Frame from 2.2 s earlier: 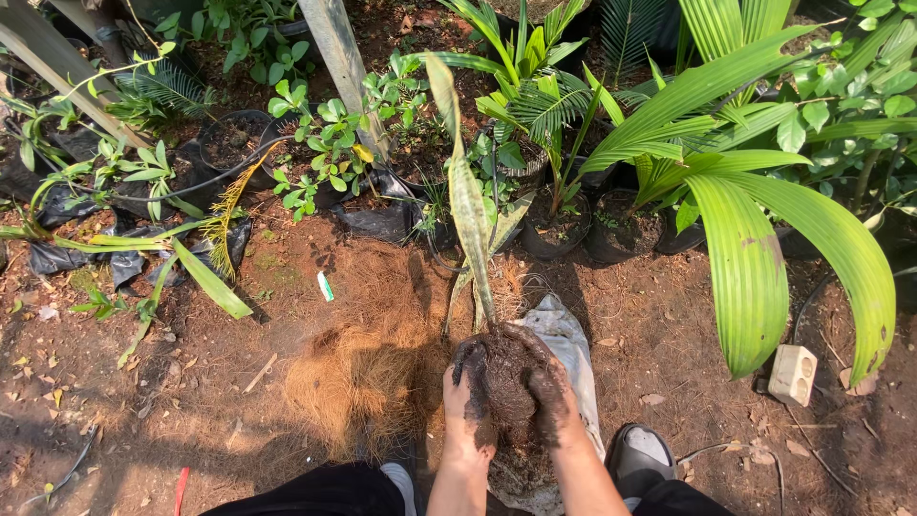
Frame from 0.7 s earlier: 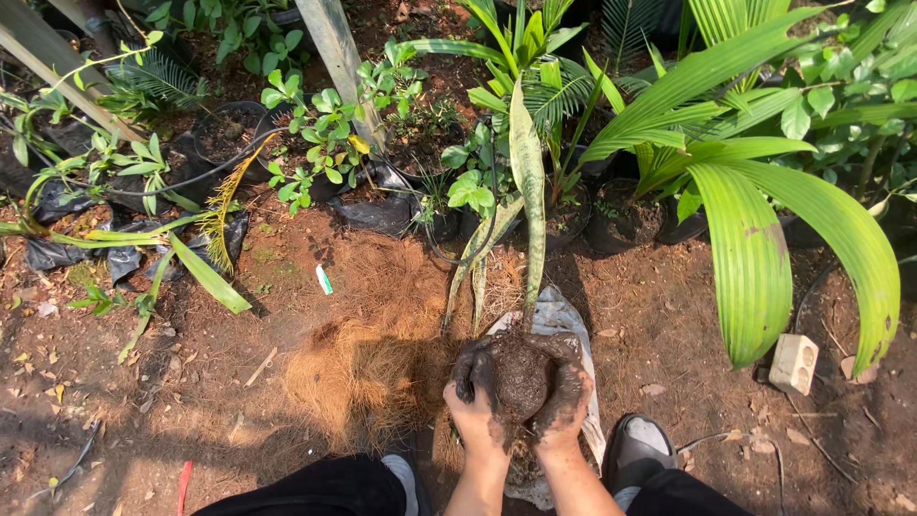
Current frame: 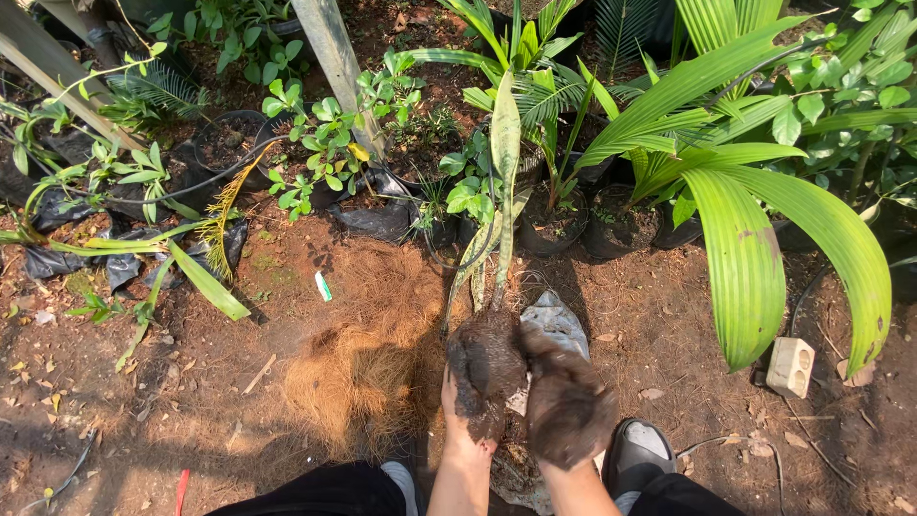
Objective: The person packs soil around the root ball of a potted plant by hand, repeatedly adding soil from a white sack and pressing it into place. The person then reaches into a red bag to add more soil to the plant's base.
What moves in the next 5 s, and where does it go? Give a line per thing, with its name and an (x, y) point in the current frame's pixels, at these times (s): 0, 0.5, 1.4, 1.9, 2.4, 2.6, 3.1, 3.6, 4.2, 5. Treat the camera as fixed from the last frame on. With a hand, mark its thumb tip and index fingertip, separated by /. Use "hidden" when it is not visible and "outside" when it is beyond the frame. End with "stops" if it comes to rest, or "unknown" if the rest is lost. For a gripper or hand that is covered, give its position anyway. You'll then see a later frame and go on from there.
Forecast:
snake plant with muddy root ball: (490, 355) (525, 354) (506, 391) (524, 370) (567, 359) (586, 352) (576, 358) (589, 360) (563, 379) (562, 379)
left hand: (464, 350)/(482, 337) (489, 352)/(491, 349) (444, 345)/(452, 333) (535, 367)/(525, 348) (560, 371)/(528, 326) (584, 371)/(557, 335) (583, 369)/(558, 338) (608, 386)/(574, 326) (527, 350)/(526, 343) (559, 366)/(538, 349)
right hand: (619, 398)/(554, 367) (555, 345)/(559, 327) (533, 362)/(512, 345) (577, 334)/(554, 318) (590, 335)/(561, 330) (617, 344)/(597, 325) (649, 343)/(610, 329) (641, 348)/(619, 335) (616, 345)/(567, 334) (636, 344)/(609, 336)

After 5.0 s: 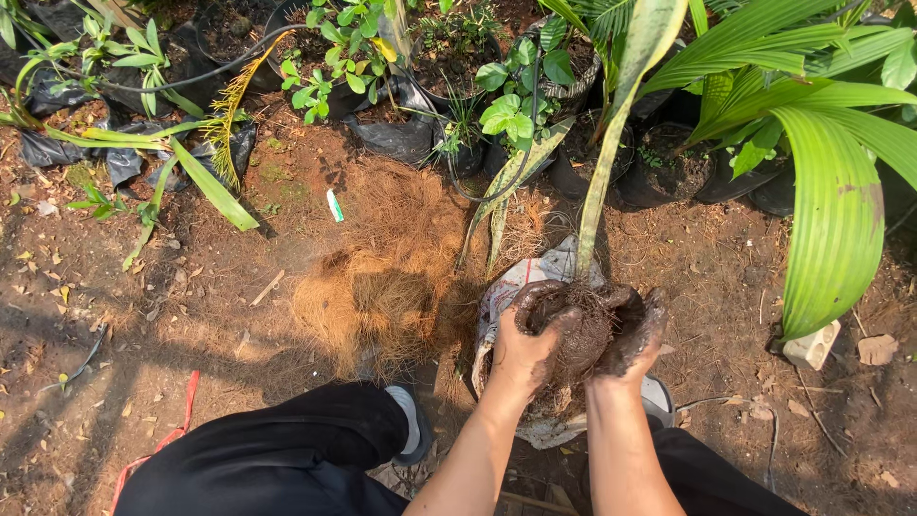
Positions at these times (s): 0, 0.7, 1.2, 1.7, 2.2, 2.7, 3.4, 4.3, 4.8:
snake plant with muddy root ball: (573, 327) (566, 305) (543, 312) (544, 327) (539, 311) (538, 307) (552, 317) (541, 330) (556, 326)
left hand: (573, 314)/(552, 295) (584, 330)/(549, 273) (522, 293)/(515, 269) (542, 290)/(543, 270) (526, 296)/(511, 257) (547, 312)/(538, 284) (547, 313)/(541, 281) (518, 302)/(521, 296) (589, 342)/(568, 290)
right hand: (655, 300)/(627, 290) (608, 318)/(612, 299) (561, 308)/(566, 265) (621, 322)/(599, 308) (552, 319)/(551, 280) (626, 295)/(591, 277) (554, 331)/(566, 310) (620, 333)/(594, 311) (637, 341)/(599, 307)

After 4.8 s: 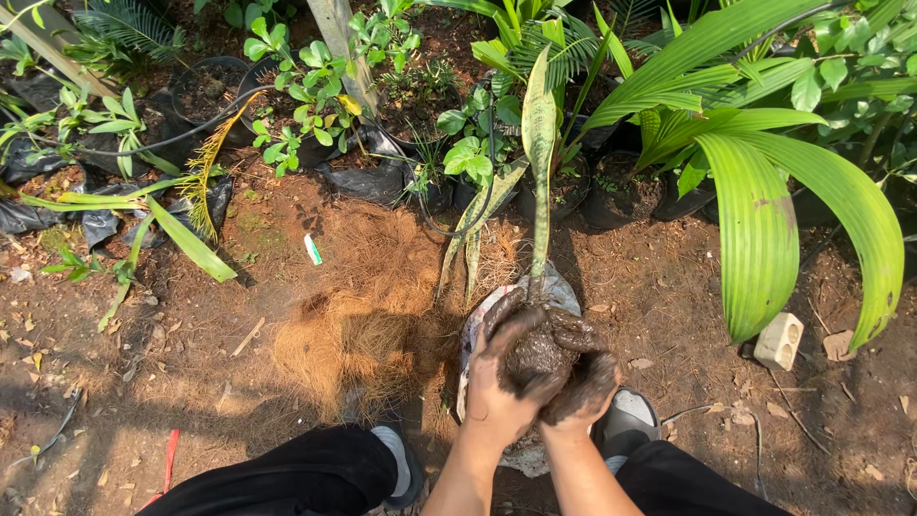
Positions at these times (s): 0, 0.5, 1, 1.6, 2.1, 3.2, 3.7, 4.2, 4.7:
snake plant with muddy root ball: (534, 350) (526, 347) (523, 349) (497, 353) (531, 350) (533, 354) (518, 351) (462, 351) (452, 340)
left hand: (565, 363)/(539, 314) (470, 338)/(470, 331) (515, 324)/(522, 325) (449, 322)/(451, 317) (538, 341)/(514, 315) (531, 336)/(520, 311) (482, 314)/(494, 318) (449, 314)/(478, 314) (425, 319)/(444, 313)
right hand: (614, 358)/(576, 327) (598, 354)/(558, 314) (588, 328)/(569, 322) (513, 364)/(501, 310) (589, 321)/(567, 313) (593, 326)/(569, 314) (562, 341)/(540, 299) (515, 398)/(525, 411) (516, 361)/(521, 374)

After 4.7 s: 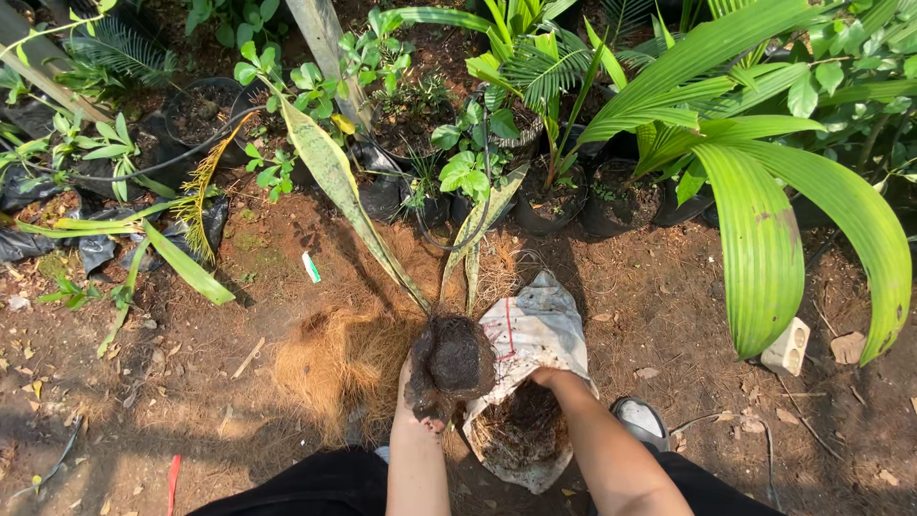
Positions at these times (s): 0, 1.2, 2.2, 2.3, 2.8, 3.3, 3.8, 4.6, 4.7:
snake plant with muddy root ball: (454, 354) (474, 350) (480, 352) (479, 350) (483, 345) (495, 341) (508, 338) (521, 341) (520, 342)
handful of wet soil: hidden hidden hidden hidden (547, 378) (555, 327) (557, 349) hidden hidden
left hand: (426, 334)/(445, 326) (446, 331)/(462, 325) (453, 326)/(466, 319) (453, 324)/(467, 319) (464, 323)/(477, 319) (491, 334)/(490, 314) (492, 327)/(497, 324) (476, 329)/(476, 332) (541, 380)/(516, 320)
right hand: (520, 372)/(525, 384) (527, 380)/(523, 384) (529, 387)/(528, 395) (529, 388)/(528, 397) (565, 391)/(564, 401) (527, 377)/(517, 349) (527, 348)/(533, 326) (580, 345)/(568, 323) (581, 343)/(566, 317)

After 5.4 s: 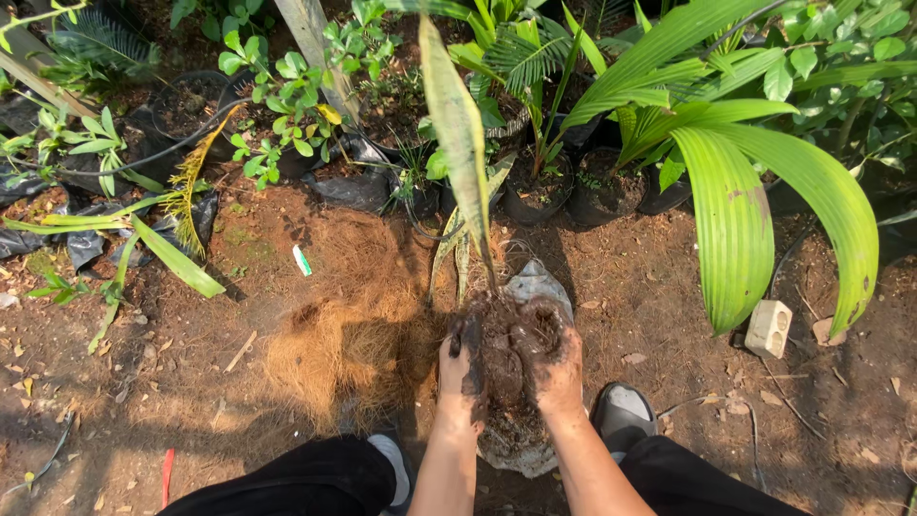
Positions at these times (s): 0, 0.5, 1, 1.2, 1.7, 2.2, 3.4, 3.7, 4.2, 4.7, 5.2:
snake plant with muddy root ball: (506, 341) (514, 344) (509, 326) (516, 323) (520, 328) (509, 375) (514, 346) (503, 341) (499, 354) (501, 355) (510, 355)
left hand: (481, 311)/(482, 304) (454, 331)/(468, 319) (506, 328)/(489, 304) (515, 343)/(481, 306) (500, 340)/(482, 311) (472, 306)/(486, 310) (494, 351)/(486, 302) (515, 342)/(503, 316) (499, 344)/(496, 333) (472, 333)/(473, 321) (482, 330)/(486, 316)
right hand: (524, 334)/(527, 313) (574, 305)/(546, 286) (524, 339)/(542, 309) (557, 324)/(557, 301) (523, 338)/(529, 299) (555, 328)/(544, 320) (525, 335)/(523, 303) (499, 349)/(504, 312) (512, 367)/(495, 304) (543, 325)/(499, 306) (547, 319)/(511, 304)

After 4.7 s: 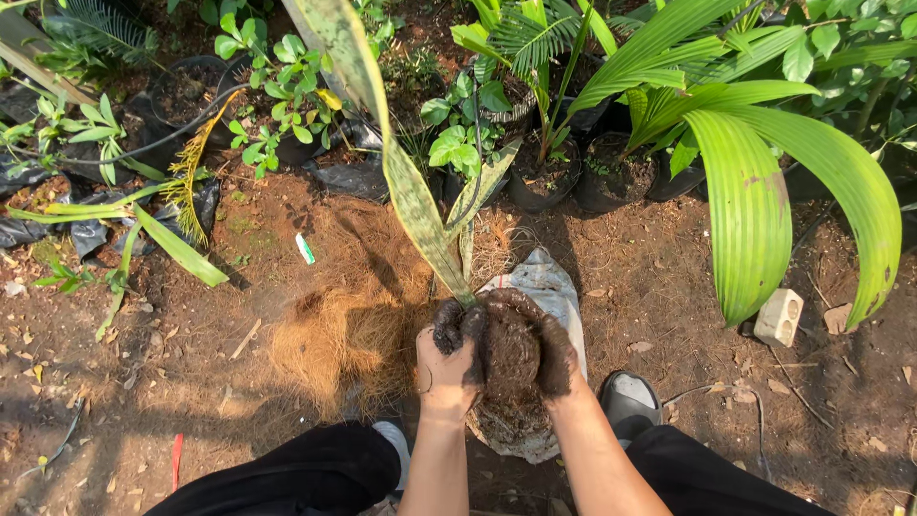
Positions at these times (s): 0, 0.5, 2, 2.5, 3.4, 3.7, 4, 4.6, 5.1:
snake plant with muddy root ball: (506, 345) (515, 346) (514, 329) (517, 341) (517, 342) (530, 326) (517, 334) (520, 346) (511, 353)
left hand: (477, 323)/(477, 311) (486, 321)/(490, 307) (483, 307)/(482, 300) (468, 319)/(466, 299) (456, 311)/(453, 296) (550, 356)/(514, 308) (494, 321)/(496, 308) (455, 320)/(479, 304) (455, 319)/(468, 311)
right hand: (548, 316)/(503, 296) (553, 310)/(516, 294) (565, 314)/(544, 295) (554, 312)/(538, 296) (557, 312)/(529, 293) (576, 326)/(555, 301) (529, 352)/(530, 297) (583, 332)/(563, 312) (584, 331)/(565, 311)

